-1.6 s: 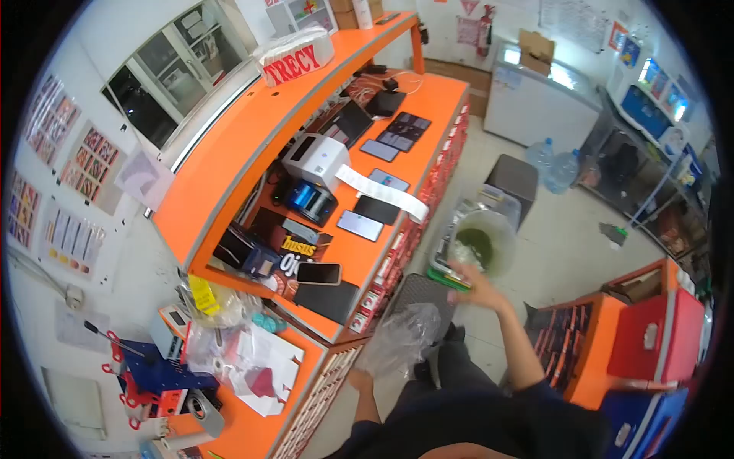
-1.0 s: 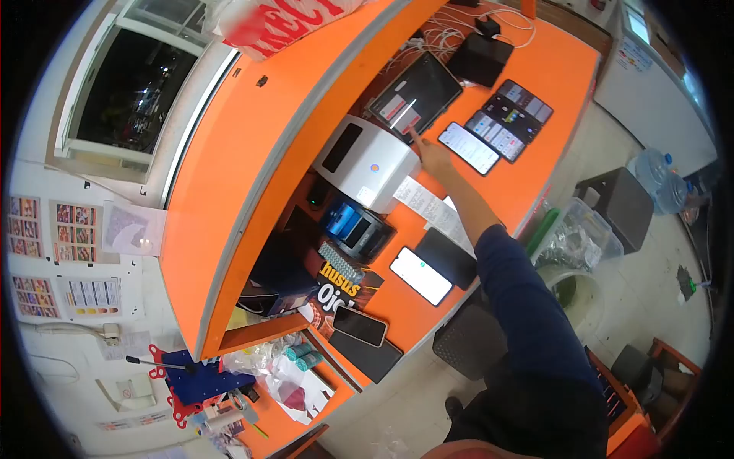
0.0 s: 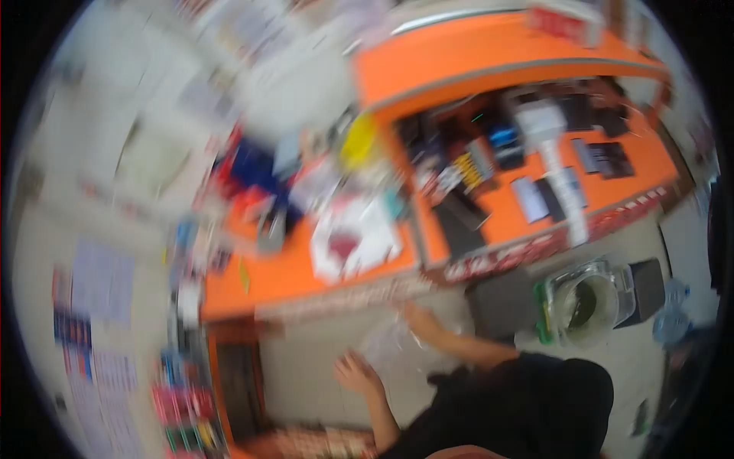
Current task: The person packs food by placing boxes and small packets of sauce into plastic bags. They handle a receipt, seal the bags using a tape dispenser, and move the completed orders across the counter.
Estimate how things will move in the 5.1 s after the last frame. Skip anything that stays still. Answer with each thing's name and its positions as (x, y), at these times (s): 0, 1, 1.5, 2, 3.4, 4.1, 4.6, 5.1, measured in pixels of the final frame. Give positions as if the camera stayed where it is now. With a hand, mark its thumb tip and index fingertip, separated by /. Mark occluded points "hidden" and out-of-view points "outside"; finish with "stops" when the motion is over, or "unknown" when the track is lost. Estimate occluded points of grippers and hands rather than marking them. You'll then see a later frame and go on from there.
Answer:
clear plastic carrier bag: (396, 342) (224, 429) (194, 389) (192, 375) (193, 370) (186, 367) (161, 373) (156, 386)
red food box: hidden (197, 403) (197, 403) (187, 402) (197, 368) hidden hidden hidden
red food box: hidden (211, 403) (211, 403) (211, 403) (184, 403) (182, 371) (151, 372) (144, 391)
left hand: (360, 361)/(354, 353) (239, 450)/(237, 449) (203, 401)/(201, 401) (199, 382)/(196, 382) (201, 384)/(198, 379) (187, 388)/(181, 380) (173, 391)/(174, 391) (189, 408)/(189, 409)
right hand: (410, 323)/(396, 303) (217, 408)/(211, 407) (189, 376)/(188, 372) (189, 403)/(180, 409) (189, 403)/(179, 409) (190, 356)/(185, 356) (157, 365)/(157, 368) (156, 387)/(156, 386)

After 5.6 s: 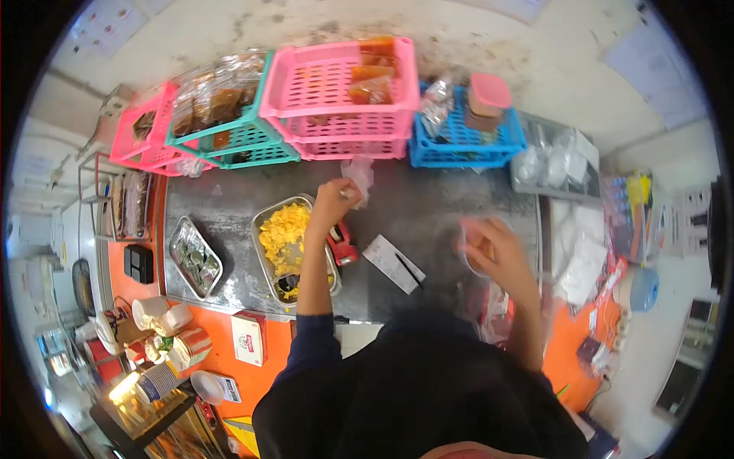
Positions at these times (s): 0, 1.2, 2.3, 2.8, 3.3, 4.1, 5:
clear plastic carrier bag: (491, 312) (512, 314) (502, 309) (507, 305) (518, 296) (523, 298) (543, 312)
red food box: (497, 312) (513, 309) (511, 296) (511, 296) (511, 296) (511, 296) (519, 300)
small clear plastic bag: (358, 179) hidden hidden hidden (483, 181) stops
left hand: (360, 196)/(355, 190) (487, 342)/(501, 321) (495, 340)/(483, 308) (483, 341)/(472, 309) (499, 326)/(483, 295) (503, 324)/(492, 291) (538, 340)/(530, 299)
right hand: (461, 256)/(463, 220) (507, 325)/(508, 315) (474, 319)/(469, 315) (478, 172)/(476, 164) (539, 156)/(539, 150) (582, 153)/(579, 148) (565, 317)/(566, 308)

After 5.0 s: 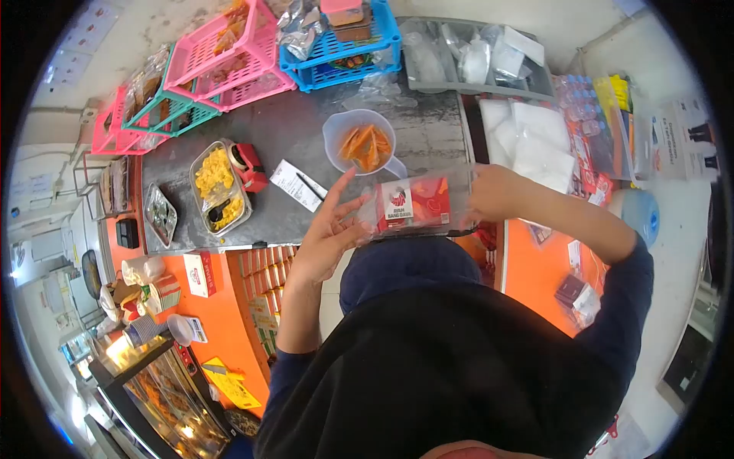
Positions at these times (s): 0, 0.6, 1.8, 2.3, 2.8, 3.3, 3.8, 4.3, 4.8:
clear plastic carrier bag: (415, 204) (420, 209) (439, 223) (495, 213) (480, 152) (465, 157) (467, 157) (466, 152) (472, 152)
red food box: (413, 203) (416, 207) (440, 216) (451, 194) (464, 158) (460, 168) (469, 161) (461, 161) (456, 159)
left hand: (367, 227)/(349, 174) (400, 241)/(386, 207) (457, 222)/(453, 199) (509, 222)/(515, 214) (480, 155)/(487, 138) (479, 158)/(481, 151) (473, 160)/(474, 153) (471, 145)/(469, 150) (481, 146)/(466, 142)
right hand: (467, 218)/(472, 207) (444, 220)/(452, 188) (443, 217)/(433, 212) (448, 191)/(429, 181) (486, 194)/(476, 197) (424, 75)/(426, 74) (439, 72)/(437, 68) (490, 154)/(491, 151) (482, 160)/(487, 150)

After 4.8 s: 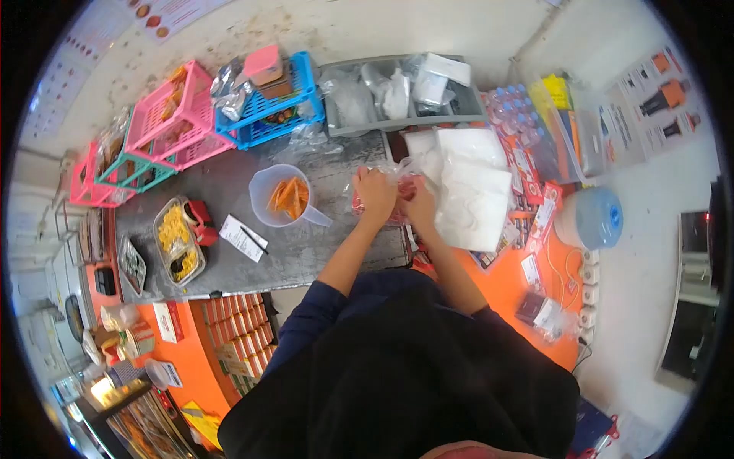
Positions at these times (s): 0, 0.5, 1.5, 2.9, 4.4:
white paper receipt: (243, 238) (243, 238) (243, 238) (243, 238) (170, 299)
left hand: (395, 182)/(381, 181) (393, 193)/(382, 186) (387, 192)/(381, 182) (397, 193)/(391, 179) (165, 302)/(163, 299)
right hand: (399, 195)/(403, 185) (403, 192)/(420, 179) (400, 192)/(422, 184) (411, 178)/(416, 157) (190, 238)/(195, 237)

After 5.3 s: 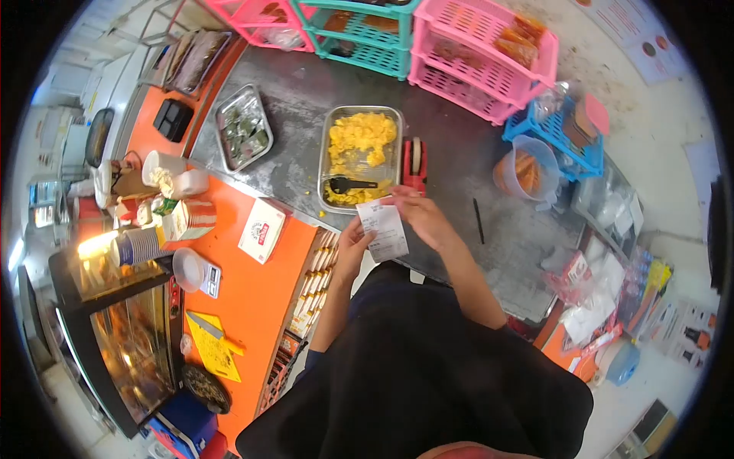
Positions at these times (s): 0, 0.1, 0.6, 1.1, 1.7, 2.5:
white paper receipt: (382, 228) (397, 239) (380, 258) (345, 255) (519, 225) (560, 267)
left hand: (375, 235)/(371, 214) (388, 241)/(388, 217) (374, 254)/(375, 223) (344, 261)/(327, 226) (523, 245)/(529, 202) (581, 258)/(580, 249)
right hand: (399, 202)/(387, 200) (395, 206)/(386, 198) (406, 187)/(408, 188) (409, 207)/(410, 209) (517, 279)/(500, 284) (544, 281)/(543, 277)

